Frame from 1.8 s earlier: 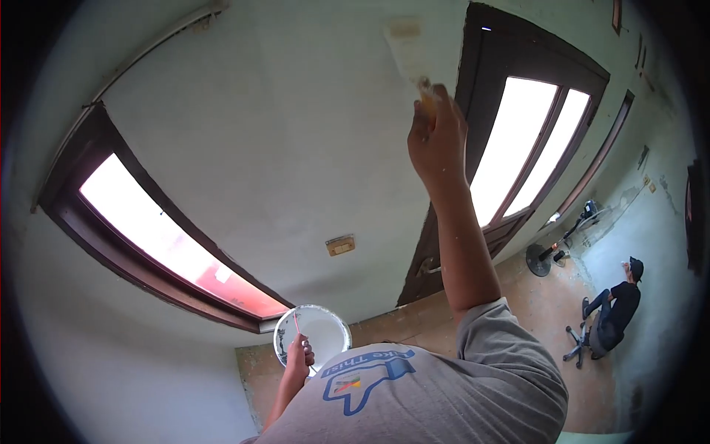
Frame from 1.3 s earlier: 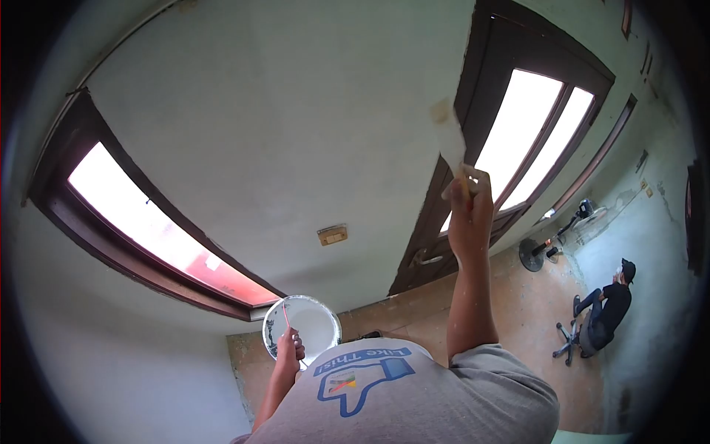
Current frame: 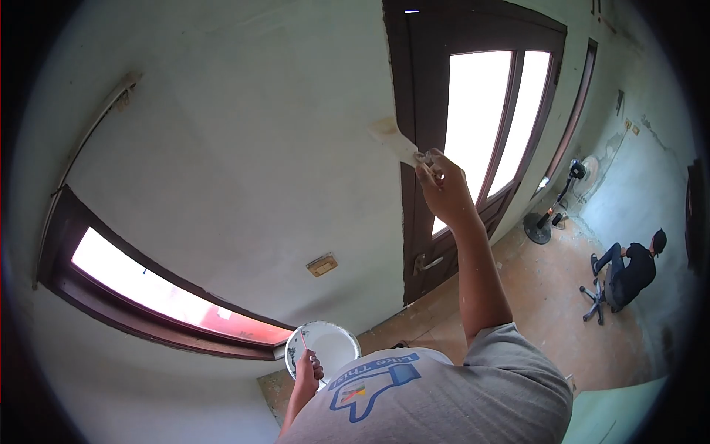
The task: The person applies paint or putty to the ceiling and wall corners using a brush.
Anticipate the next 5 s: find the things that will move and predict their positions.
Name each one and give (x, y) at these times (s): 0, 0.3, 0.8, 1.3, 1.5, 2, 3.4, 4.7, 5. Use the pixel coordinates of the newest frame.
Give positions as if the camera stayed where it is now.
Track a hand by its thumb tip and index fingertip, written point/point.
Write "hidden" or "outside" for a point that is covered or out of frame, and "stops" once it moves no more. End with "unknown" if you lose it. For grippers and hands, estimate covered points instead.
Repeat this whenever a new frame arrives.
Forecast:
white paint bucket: (323, 353) (326, 351) (328, 349) (331, 346) (333, 344) (332, 346) (300, 359) (292, 352) (297, 348)
paintbrush with orange handle: (409, 153) (429, 118) (416, 46) (422, 131) (444, 134) (393, 63) (334, 350) (340, 302) (333, 252)
left hand: (313, 352)/(310, 360) (317, 352)/(314, 359) (319, 350)/(315, 358) (321, 346)/(317, 352) (324, 345)/(320, 352) (325, 345)/(321, 352) (308, 359)/(316, 361) (287, 339)/(295, 343) (291, 344)/(292, 354)
right hand: (420, 167)/(427, 155) (436, 148)/(438, 136) (423, 63)/(426, 51) (440, 150)/(437, 138) (456, 144)/(452, 131) (404, 90)/(400, 66) (338, 344)/(333, 344) (351, 299)/(353, 301) (351, 266)/(348, 252)

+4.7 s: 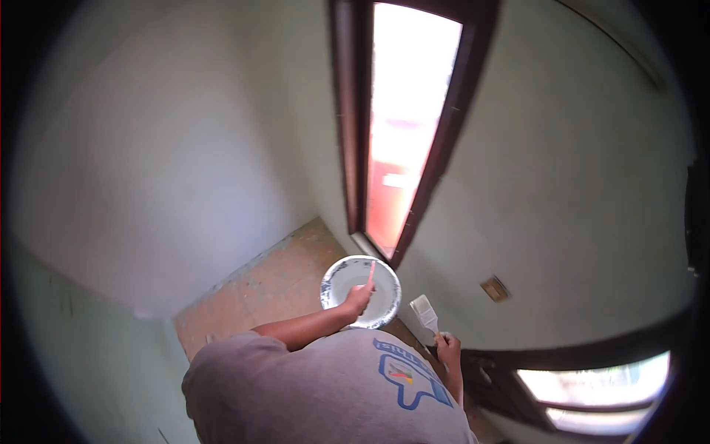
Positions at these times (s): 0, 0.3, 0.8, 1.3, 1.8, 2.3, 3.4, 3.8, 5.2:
white paint bucket: (361, 292) (368, 302) (367, 309) (361, 306) (364, 307) (362, 308) (360, 309) (366, 312) (376, 300)
paintbrush with orange handle: (432, 324) (516, 348) hidden hidden hidden hidden hidden (614, 396) (451, 371)
left hand: (374, 283)/(372, 293) (371, 293)/(360, 299) stops
right hand: (438, 336)/(436, 337) (504, 375)/(517, 363) unknown

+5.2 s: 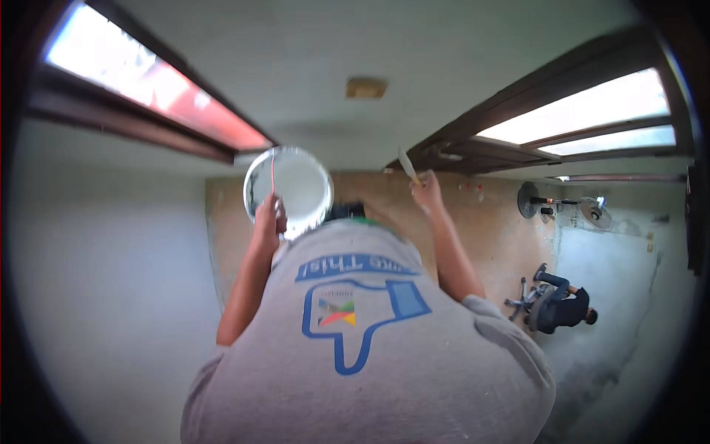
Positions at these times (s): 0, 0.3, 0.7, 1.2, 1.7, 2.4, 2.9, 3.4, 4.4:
white paint bucket: (288, 191) (280, 194) (266, 197) (260, 191) (260, 192) (264, 188) (265, 193) (264, 193) (273, 192)
paintbrush with orange handle: (412, 173) (399, 174) (307, 178) (294, 187) (306, 195) (298, 189) (298, 187) (298, 185) (345, 159)
left hand: (276, 194)/(276, 208) (265, 199)/(283, 218) (268, 207)/(289, 217) (288, 199)/(292, 201) (292, 205)/(294, 207) (273, 198)/(274, 206) (273, 204)/(275, 208) (274, 201)/(281, 206) (275, 197)/(275, 203)
right hand: (413, 182)/(419, 178) (411, 175)/(410, 169) (328, 184)/(317, 176) (310, 187)/(301, 185) (309, 196)/(309, 194) (311, 192)/(311, 193) (306, 190)/(308, 191) (305, 189)/(310, 189) (363, 162)/(357, 166)

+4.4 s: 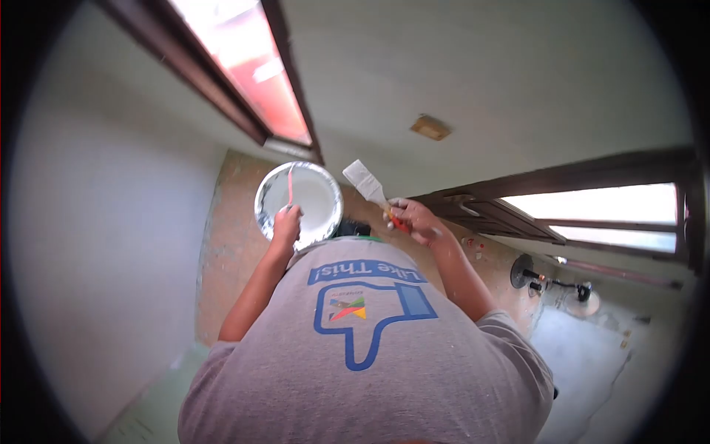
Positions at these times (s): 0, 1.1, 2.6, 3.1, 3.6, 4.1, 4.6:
white paint bucket: (298, 204) (316, 212) (313, 217) stops
paintbrush with orange handle: (377, 196) (658, 224) hidden hidden hidden hidden hidden
left hand: (299, 209)/(298, 215) (314, 207)/(305, 213) (308, 211)/(300, 217) stops
right hand: (393, 205)/(385, 206) (656, 223)/(661, 216) unknown

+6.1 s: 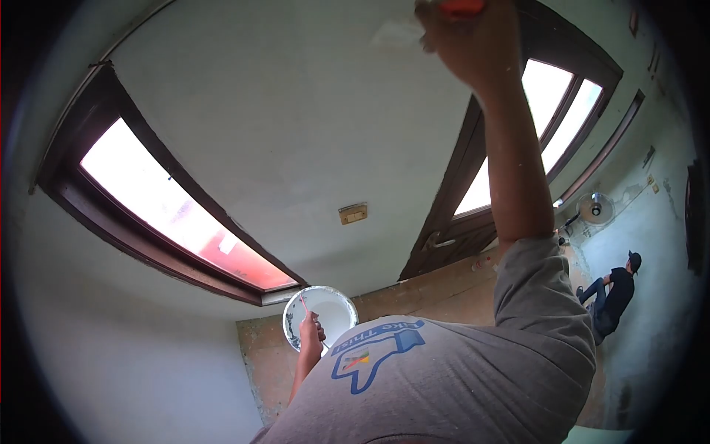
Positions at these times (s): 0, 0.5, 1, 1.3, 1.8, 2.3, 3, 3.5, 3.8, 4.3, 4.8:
white paint bucket: (321, 319) (320, 317) (324, 313) (326, 315) (325, 314) (323, 312) (310, 316) (310, 316) (308, 316) (304, 314) (306, 311)
paintbrush with orange handle: (419, 27) (398, 94) (405, 235) (436, 82) (471, 8) (427, 213) (342, 293) (334, 307) (332, 309) (333, 297) (335, 291)
left hand: (316, 314)/(314, 319) (316, 313)/(313, 319) (320, 312)/(316, 317) (322, 311)/(318, 317) (321, 310)/(317, 316) (319, 310)/(314, 316) (308, 317)/(326, 327) (322, 320)/(330, 321) (321, 319)/(330, 321) (312, 317)/(319, 322) (307, 317)/(313, 320)
right hand: outside (392, 119)/(405, 136) (403, 230)/(411, 233) (434, 77)/(442, 57) (477, 13)/(495, 32) (427, 225)/(430, 230) (348, 292)/(346, 290) (335, 306)/(334, 305) (333, 305)/(334, 306) (335, 296)/(335, 293) (348, 287)/(345, 284)

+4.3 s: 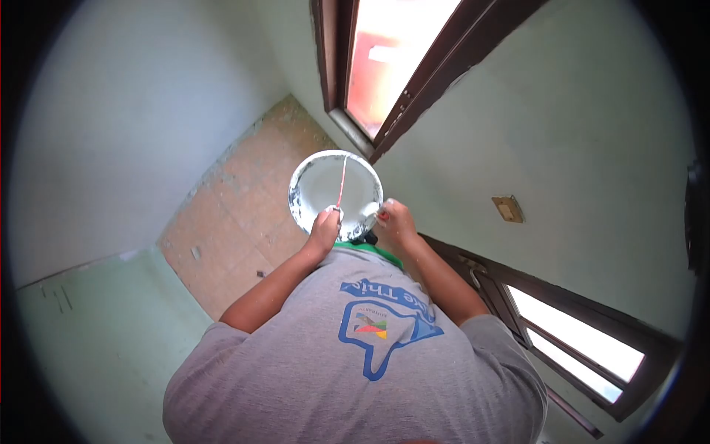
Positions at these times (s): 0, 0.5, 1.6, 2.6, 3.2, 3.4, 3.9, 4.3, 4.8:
white paint bucket: (335, 195) (341, 203) (348, 216) (346, 216) (344, 218) (342, 219) stops
paintbrush with orange handle: (376, 213) (386, 214) (488, 276) (486, 270) (485, 270) (492, 271) (485, 276) (510, 277) hidden
left hand: (336, 209)/(336, 222) (333, 208)/(333, 219) (340, 218)/(335, 229) (339, 218)/(334, 228) (339, 222)/(336, 229) (339, 226)/(335, 231) stops
right hand: (379, 216)/(383, 215) (398, 228)/(400, 222) (480, 298)/(482, 290) (480, 291)/(480, 284) (480, 291)/(480, 284) (486, 291)/(485, 285) (481, 292)/(478, 287) (502, 299)/(498, 297) unknown

